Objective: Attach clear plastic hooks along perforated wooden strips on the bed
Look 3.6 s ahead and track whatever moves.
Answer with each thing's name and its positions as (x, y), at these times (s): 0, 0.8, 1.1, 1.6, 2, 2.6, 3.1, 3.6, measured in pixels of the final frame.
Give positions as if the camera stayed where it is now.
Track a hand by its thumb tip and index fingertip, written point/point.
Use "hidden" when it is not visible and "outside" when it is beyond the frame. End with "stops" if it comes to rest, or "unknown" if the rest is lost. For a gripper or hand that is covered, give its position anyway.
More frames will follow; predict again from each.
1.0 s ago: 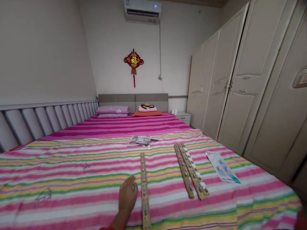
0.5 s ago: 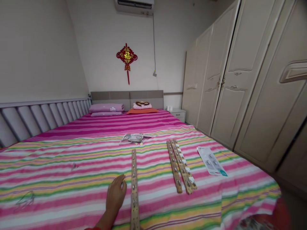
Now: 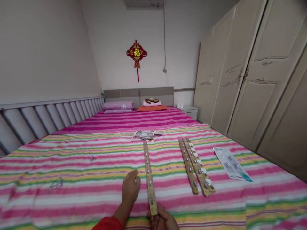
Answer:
perforated wooden strip with clear hooks: (149, 176) (148, 175) (148, 175) (148, 175) (148, 175) (147, 175) (130, 167) (114, 156)
left hand: (137, 177)/(139, 171) (134, 209)/(136, 193) (135, 229)/(139, 215) (130, 210)/(110, 173) (131, 193)/(115, 176) (143, 196)/(144, 193) (126, 181)/(129, 181) (109, 164)/(112, 170)

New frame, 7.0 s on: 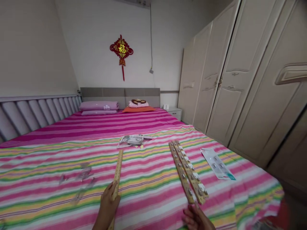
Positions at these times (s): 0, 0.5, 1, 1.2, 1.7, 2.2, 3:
perforated wooden strip with clear hooks: (116, 182) (117, 181) (115, 186) (116, 188) (116, 190) (113, 198) (107, 197)
perforated wooden strip with clear hooks: (180, 171) (181, 171) (181, 171) (181, 171) (180, 176) (176, 181) (94, 170)
left hand: (116, 193)/(117, 183) (116, 193)/(116, 183) (116, 193)/(116, 183) (116, 193)/(116, 183) (116, 193)/(117, 183) (116, 196)/(117, 183) (94, 177)/(104, 179)

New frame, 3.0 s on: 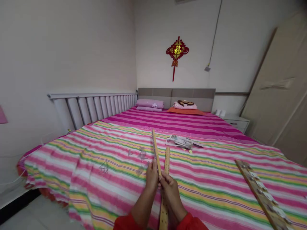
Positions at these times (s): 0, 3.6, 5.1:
perforated wooden strip with clear hooks: (166, 182) (171, 177) (171, 178)
perforated wooden strip with clear hooks: (156, 155) (168, 169) (169, 175)
left hand: (155, 159)/(159, 165) (171, 181)/(170, 172) (169, 176)/(169, 172)
right hand: (158, 175)/(158, 172) outside unknown

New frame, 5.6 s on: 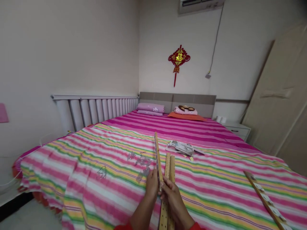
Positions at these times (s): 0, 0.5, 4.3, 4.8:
perforated wooden strip with clear hooks: (158, 163) (161, 161) (199, 210) (178, 196)
perforated wooden strip with white hooks: (268, 201) (268, 201) hidden (172, 167)

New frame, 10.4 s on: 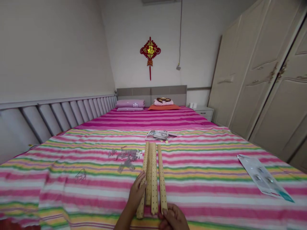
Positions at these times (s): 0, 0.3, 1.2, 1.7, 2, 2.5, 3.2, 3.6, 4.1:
perforated wooden strip with clear hooks: (143, 178) (143, 177) (144, 178) (144, 177) (144, 174) (145, 168) (145, 171) (144, 175) (144, 175)
right hand: (163, 206)/(164, 208) (162, 205)/(163, 207) (172, 205)/(170, 209) (178, 186)/(170, 179) (173, 172)/(171, 164) (172, 154)/(170, 149) (199, 161)/(197, 158) (205, 182)/(202, 173) (172, 191)/(174, 179)

